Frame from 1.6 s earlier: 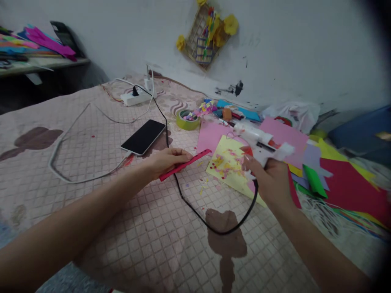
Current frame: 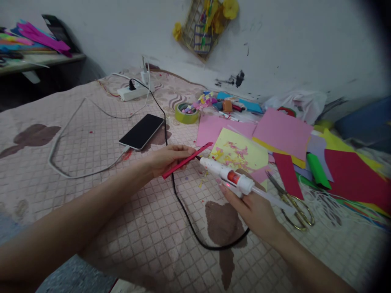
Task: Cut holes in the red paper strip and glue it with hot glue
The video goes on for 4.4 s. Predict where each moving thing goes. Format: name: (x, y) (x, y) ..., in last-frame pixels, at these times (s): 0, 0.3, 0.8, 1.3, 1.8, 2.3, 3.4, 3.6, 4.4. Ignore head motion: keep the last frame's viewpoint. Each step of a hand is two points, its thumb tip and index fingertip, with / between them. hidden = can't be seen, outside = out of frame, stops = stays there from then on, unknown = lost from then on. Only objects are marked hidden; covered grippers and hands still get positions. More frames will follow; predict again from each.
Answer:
folded red paper strip: (187, 160) (188, 160) (187, 160) (188, 160) (186, 159) (183, 156) (211, 188) (217, 200) (212, 230)
white hot glue gun: (229, 177) (225, 180) (226, 180) (218, 188) (234, 171) (220, 131) stops
right hand: (223, 184)/(224, 188) (221, 185)/(229, 197) (222, 186)/(230, 197) (217, 191)/(225, 204) (227, 179)/(229, 184) (217, 141)/(218, 140) (225, 192)/(223, 183) (236, 200)/(234, 192) (284, 198)/(292, 203)

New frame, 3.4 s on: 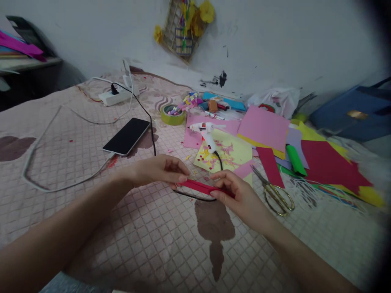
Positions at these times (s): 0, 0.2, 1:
folded red paper strip: (198, 186) (204, 197) (201, 227)
left hand: (191, 178)/(189, 179) (191, 194)/(189, 190) (182, 219)/(185, 223)
right hand: (212, 189)/(209, 181) (222, 196)/(220, 188) (267, 188)/(275, 192)

